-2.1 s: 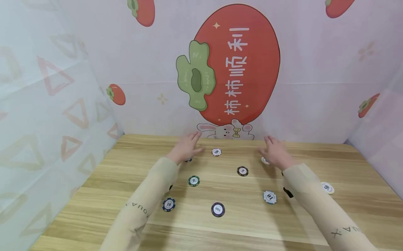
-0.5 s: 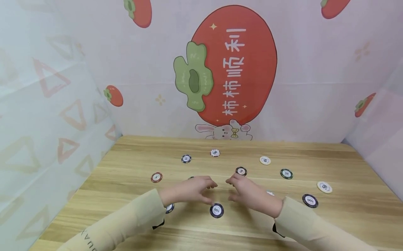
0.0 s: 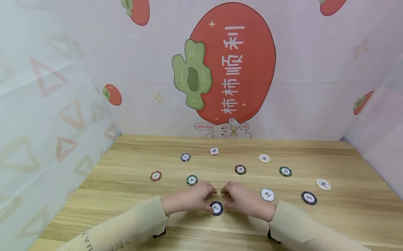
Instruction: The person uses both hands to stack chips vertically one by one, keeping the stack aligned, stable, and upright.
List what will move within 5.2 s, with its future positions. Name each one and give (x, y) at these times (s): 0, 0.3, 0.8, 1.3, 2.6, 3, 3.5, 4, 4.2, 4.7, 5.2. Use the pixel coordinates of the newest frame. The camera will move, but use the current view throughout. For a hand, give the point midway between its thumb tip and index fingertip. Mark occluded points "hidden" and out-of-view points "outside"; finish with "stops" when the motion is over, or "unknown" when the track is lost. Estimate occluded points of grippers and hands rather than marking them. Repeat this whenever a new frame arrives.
purple 500 poker chip: (217, 208) (216, 208) (219, 210) (224, 217) stops
light blue 10 poker chip: (268, 195) (268, 195) (268, 195) (268, 195) (266, 196) (266, 196) (268, 195) (268, 197) (265, 198) (252, 203) (240, 209)
left hand: (212, 204) (211, 209) (214, 214) (219, 220) stops
right hand: (220, 202) (219, 206) (220, 212) (224, 217) (258, 197) (261, 197) (263, 198) (263, 197) (259, 197) (248, 200) (237, 206)

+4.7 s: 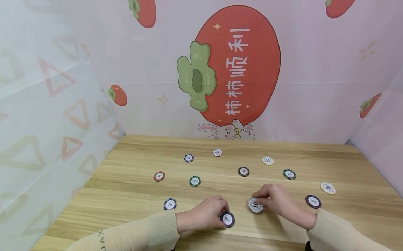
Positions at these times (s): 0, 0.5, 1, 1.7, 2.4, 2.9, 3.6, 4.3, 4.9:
light blue 10 poker chip: (256, 205) (243, 211) (235, 214) (230, 217) stops
right hand: (252, 202) (240, 208) (234, 211) (229, 215) (228, 217) (234, 212) (269, 202) (293, 200) (307, 203)

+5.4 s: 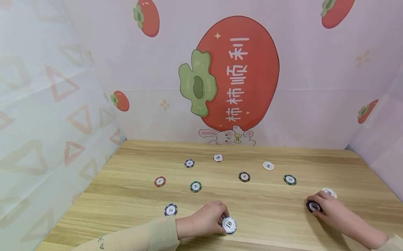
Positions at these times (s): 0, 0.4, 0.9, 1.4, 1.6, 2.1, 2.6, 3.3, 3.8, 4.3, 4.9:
purple 500 poker chip: (314, 206) (315, 207) (308, 209) (293, 208) (287, 207) (273, 209) (260, 210) (244, 217) (239, 220) (232, 222) (229, 224)
right hand: (309, 208) (310, 207) (303, 207) (288, 206) (282, 206) (270, 206) (257, 207) (243, 214) (238, 218) (234, 220) (231, 223)

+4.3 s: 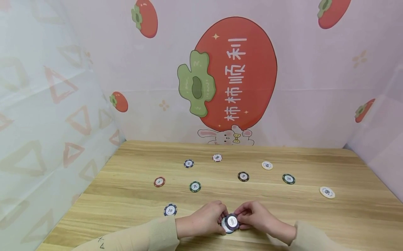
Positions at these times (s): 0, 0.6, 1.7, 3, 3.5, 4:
right hand: (234, 220) (230, 222) (253, 203) (297, 186) (313, 188) (319, 190)

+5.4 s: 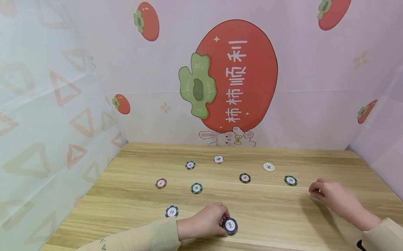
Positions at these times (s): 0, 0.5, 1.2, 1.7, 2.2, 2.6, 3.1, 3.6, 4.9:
white 50 poker chip: (317, 197) (301, 199) (275, 201) (258, 206) (246, 214) (241, 220) (234, 223) (231, 225) (231, 224)
right hand: (310, 196) (295, 198) (272, 196) (256, 202) (244, 211) (239, 217) (235, 221) (231, 223) (250, 205)

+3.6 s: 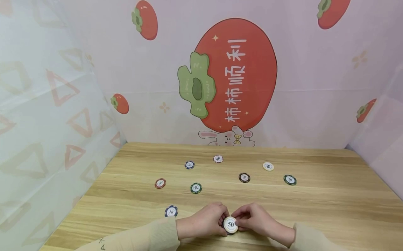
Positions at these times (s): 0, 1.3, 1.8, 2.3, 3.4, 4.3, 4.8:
green 20 poker chip: (290, 180) (290, 180) (290, 180) hidden (291, 180) (281, 186) (266, 193)
right hand: (230, 223) (249, 205) (268, 187) (280, 181) (286, 180) (277, 184) (262, 189)

